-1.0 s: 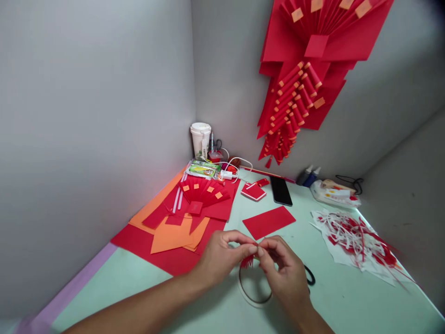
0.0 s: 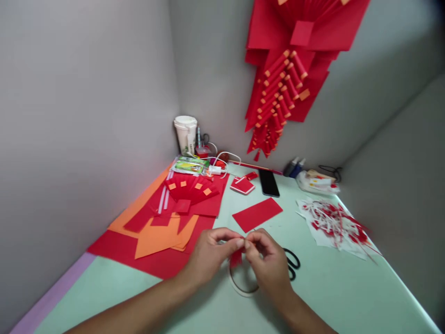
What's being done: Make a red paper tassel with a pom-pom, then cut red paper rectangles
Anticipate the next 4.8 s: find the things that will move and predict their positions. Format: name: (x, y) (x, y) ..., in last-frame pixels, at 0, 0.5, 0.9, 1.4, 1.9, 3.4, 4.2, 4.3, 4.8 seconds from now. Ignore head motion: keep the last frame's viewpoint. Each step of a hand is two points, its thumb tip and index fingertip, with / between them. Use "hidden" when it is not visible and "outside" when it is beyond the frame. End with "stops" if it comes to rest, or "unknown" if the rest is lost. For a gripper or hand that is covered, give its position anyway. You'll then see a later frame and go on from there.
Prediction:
red paper tassel: (237, 253) (241, 246) (237, 251) (229, 251) (229, 240) (238, 247) (232, 249) (233, 250) (248, 259)
black-handled scissors: (289, 260) (289, 260) (279, 258) (279, 255) (277, 258) (252, 266) (299, 269) (298, 268) (303, 277)
left hand: (246, 243)/(245, 244) (243, 230)/(243, 233) (233, 233)/(236, 237) (227, 226)/(231, 236) (225, 219)/(228, 226) (234, 228)/(235, 231) (234, 228)/(236, 232) (236, 229)/(239, 233) (244, 236)/(254, 239)
right hand: (247, 243)/(246, 248) (259, 229)/(255, 229) (283, 270)/(278, 256) (283, 267)/(281, 255) (289, 270)/(281, 256) (257, 282)/(249, 259) (305, 281)/(301, 275) (299, 274)/(296, 266) (249, 246)/(239, 248)

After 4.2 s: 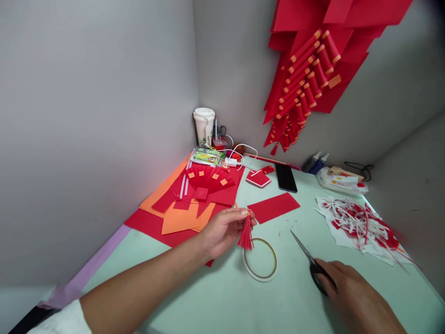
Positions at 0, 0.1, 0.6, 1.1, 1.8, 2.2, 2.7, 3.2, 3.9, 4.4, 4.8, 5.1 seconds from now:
red paper tassel: (246, 232) (248, 233) (262, 242) (259, 249) (260, 245) (264, 246) (262, 244) (265, 245) (264, 249) stops
left hand: (249, 213)/(251, 217) (251, 214)/(254, 219) (259, 221)/(268, 225) (265, 228)/(270, 237) (264, 230)/(269, 234) (265, 232)/(271, 232) (265, 233)/(270, 234) (266, 233)/(273, 231) (268, 238)/(273, 234) (269, 241)/(273, 241) (267, 236)/(271, 230) (267, 235)/(269, 236)
right hand: (318, 273)/(313, 267) (312, 265)/(308, 257) (263, 232)/(253, 233) (261, 238)/(253, 244) (263, 238)/(257, 241) (264, 236)/(261, 243) (267, 238)/(258, 232) (265, 238)/(261, 238) (266, 241)/(260, 239) (267, 244)/(260, 238) (267, 240)/(262, 239) (263, 241)/(260, 240)

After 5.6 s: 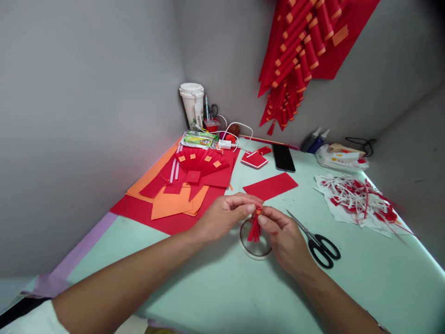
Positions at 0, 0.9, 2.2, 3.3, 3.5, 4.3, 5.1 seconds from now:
red paper tassel: (255, 226) (255, 223) (255, 216) (256, 216) (256, 219) (260, 229) (257, 227)
left hand: (258, 207)/(265, 211) (258, 212)/(259, 210) (265, 225)/(263, 216) (254, 205)/(256, 202) (257, 208)/(259, 205) (263, 223)/(266, 219) (262, 222)/(264, 218)
right hand: (259, 217)/(253, 215) (260, 214)/(256, 214) (255, 221)/(253, 219) (253, 228)/(253, 209) (260, 220)/(254, 211) (260, 224)/(255, 225) (258, 223)/(256, 225)

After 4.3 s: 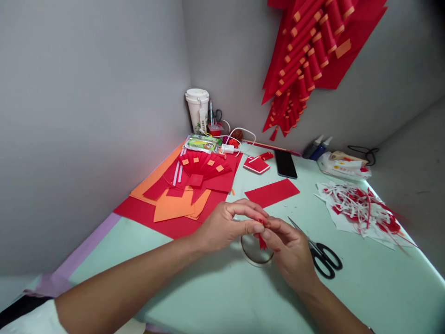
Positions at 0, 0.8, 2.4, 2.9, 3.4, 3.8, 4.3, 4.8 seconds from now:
red paper tassel: (262, 236) (260, 234) (245, 230) (247, 231) (251, 233) (249, 215) (254, 211) (250, 215)
left hand: (266, 230)/(269, 226) (265, 228)/(266, 224) (258, 220)/(255, 216) (255, 218)/(253, 216) (260, 224)/(260, 220) (259, 218)/(261, 219) (251, 212)/(256, 213) (255, 218)/(259, 214)

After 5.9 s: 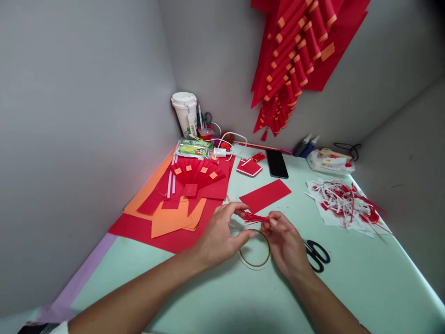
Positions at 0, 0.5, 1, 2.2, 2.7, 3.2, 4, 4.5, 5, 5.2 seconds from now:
red paper tassel: (255, 218) (259, 218) (257, 219) (252, 222) (250, 218) (253, 219) (255, 215) (252, 219) (244, 230) (242, 230)
left hand: (251, 232)/(248, 210) (253, 229)/(252, 217) (251, 227)/(254, 219) (254, 230)/(254, 224) (254, 227)/(250, 221) (247, 217)/(247, 220) (245, 219)/(245, 218) (242, 220)/(242, 221) (253, 229)/(255, 226) (253, 230)/(255, 229)
right hand: (271, 219)/(270, 220) (271, 219)/(271, 219) (270, 219)/(269, 218) (265, 220)/(263, 223) (265, 220)/(263, 224) (267, 220)/(265, 224) (270, 218)/(269, 221) (269, 225)/(269, 222) (255, 231)/(254, 231) (256, 231)/(255, 229)

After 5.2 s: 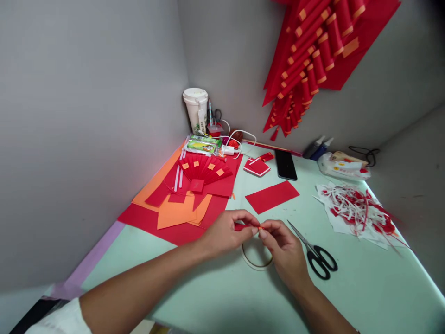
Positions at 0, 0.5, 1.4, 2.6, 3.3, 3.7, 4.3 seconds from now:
red paper tassel: (247, 228) (247, 228) (248, 231) (241, 243) (233, 223) (242, 228) (245, 239)
left hand: (258, 229)/(260, 228) (256, 229)/(259, 230) (260, 237)/(256, 236) (263, 238)/(259, 240) (244, 207)/(247, 215) (251, 212)/(253, 224) (257, 222)/(261, 237)
right hand: (261, 231)/(260, 228) (261, 230)/(259, 229) (259, 234)/(255, 236) (261, 233)/(255, 234) (262, 228)/(256, 226) (264, 224)/(259, 219) (259, 222)/(256, 226)

